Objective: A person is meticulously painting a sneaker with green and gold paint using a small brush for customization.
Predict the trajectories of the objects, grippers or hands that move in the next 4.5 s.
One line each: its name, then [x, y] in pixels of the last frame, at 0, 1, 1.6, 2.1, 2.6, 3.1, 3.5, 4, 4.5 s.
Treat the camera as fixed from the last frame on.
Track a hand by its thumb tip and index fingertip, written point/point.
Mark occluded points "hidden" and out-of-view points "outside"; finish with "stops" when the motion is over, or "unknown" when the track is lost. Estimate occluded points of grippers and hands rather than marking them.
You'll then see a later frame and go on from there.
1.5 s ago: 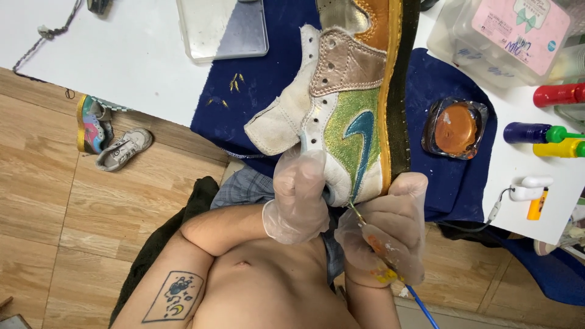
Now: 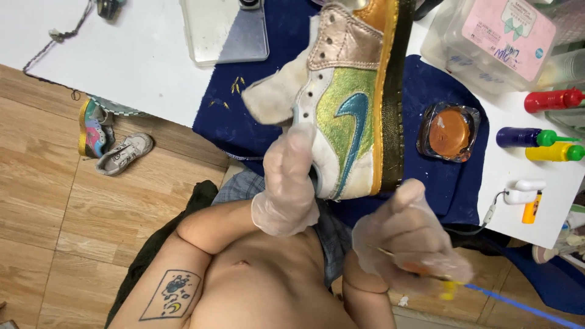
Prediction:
green and gold painted sneaker: [349, 84] [361, 159] [319, 88] [358, 85] [369, 86] [367, 92] stops
small blue paintbrush: [466, 285] [506, 269] [447, 202] [439, 200] [497, 245] [426, 303] [415, 290] [411, 288] [408, 289]
left hand: [301, 138]/[323, 145] [337, 128]/[318, 162] [274, 90]/[276, 104] [304, 106]/[337, 103] [318, 114]/[348, 109] [327, 144]/[351, 142] [333, 144]/[356, 159] [335, 144]/[356, 159] [336, 143]/[350, 166]
right hand: [444, 288]/[420, 260] [503, 265]/[476, 252] [414, 173]/[414, 182] [403, 168]/[401, 177] [464, 224]/[454, 213] [404, 280]/[412, 264] [385, 254]/[406, 248] [385, 257]/[400, 251] [384, 260]/[397, 250]

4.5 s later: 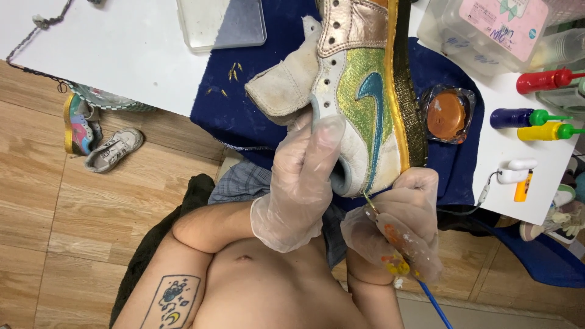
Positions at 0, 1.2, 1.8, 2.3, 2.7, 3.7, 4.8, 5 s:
green and gold painted sneaker: [363, 77] [370, 73] [369, 138] [363, 154] [362, 146] [362, 154] stops
small blue paintbrush: [412, 270] [489, 277] [497, 252] [491, 241] [493, 242] [497, 242] [409, 215] [410, 214]
left hand: [332, 130]/[346, 153] [329, 115]/[332, 141] [330, 125]/[345, 141] [351, 128]/[336, 164] [350, 121]/[318, 161] [333, 127]/[323, 157] [336, 129]/[345, 147] [334, 128]/[349, 143]
right hand: [387, 243]/[399, 233] [465, 285]/[447, 250] [489, 261]/[460, 234] [485, 248]/[461, 225] [480, 248]/[437, 233] [487, 243]/[455, 226] [370, 189]/[374, 185] [373, 185]/[377, 183]

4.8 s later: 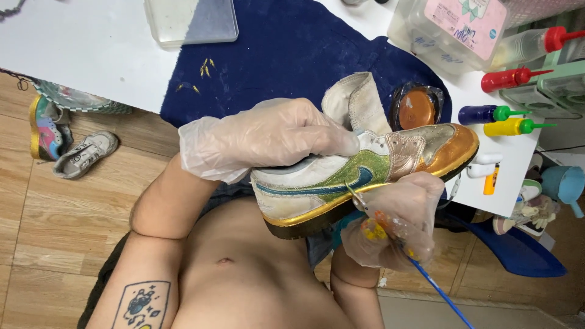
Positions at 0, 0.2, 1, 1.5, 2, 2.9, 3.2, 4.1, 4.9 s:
small blue paintbrush: [411, 259] [412, 256] [416, 254] [432, 254] [446, 244] [443, 242] [442, 245] [457, 257] [437, 256]
right hand: [373, 226]/[376, 214] [376, 219]/[380, 214] [381, 218]/[365, 206] [405, 238]/[394, 217] [410, 208]/[400, 207] [402, 199]/[386, 204] [407, 214]/[400, 206] [409, 219]/[400, 214] [395, 228]/[375, 211]

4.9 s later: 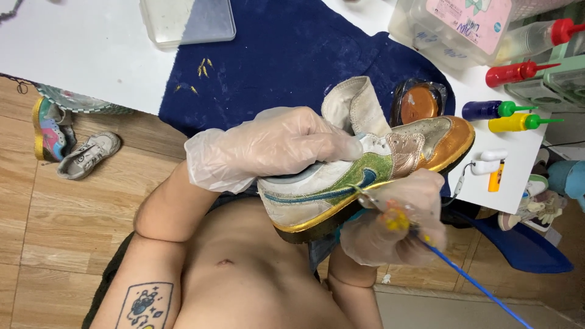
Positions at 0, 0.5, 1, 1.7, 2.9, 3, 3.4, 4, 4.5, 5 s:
green and gold painted sneaker: [367, 170] [369, 169] [357, 168] [245, 164] [113, 109] [132, 99] [424, 134] outside outside outside
small blue paintbrush: [439, 254] [442, 252] [497, 296] outside [466, 308] [463, 306] [466, 241] outside outside outside
left hand: [339, 151]/[355, 160] [341, 149]/[355, 158] [323, 135]/[319, 164] [182, 160]/[170, 186] [30, 100]/[22, 128] [48, 79]/[46, 78] [422, 94]/[408, 49] outside outside outside
right hand: [394, 226]/[375, 209] [402, 212]/[383, 209] [488, 274]/[459, 257] outside unknown

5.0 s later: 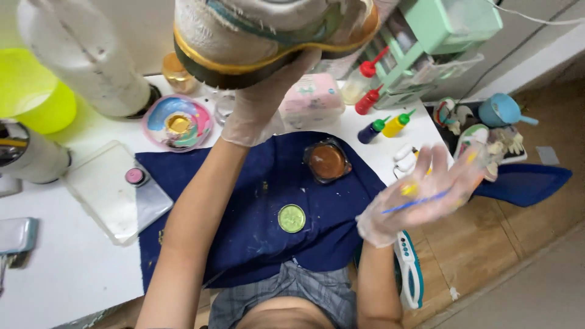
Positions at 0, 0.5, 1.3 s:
green and gold painted sneaker: [279, 35] [252, 5] [242, 4]
small blue paintbrush: [426, 199] [366, 209] [365, 208]
left hand: [299, 58]/[302, 29] [253, 35]/outside [256, 22]/outside
right hand: [411, 184]/[473, 169] [361, 196]/[385, 188] [360, 195]/[370, 182]

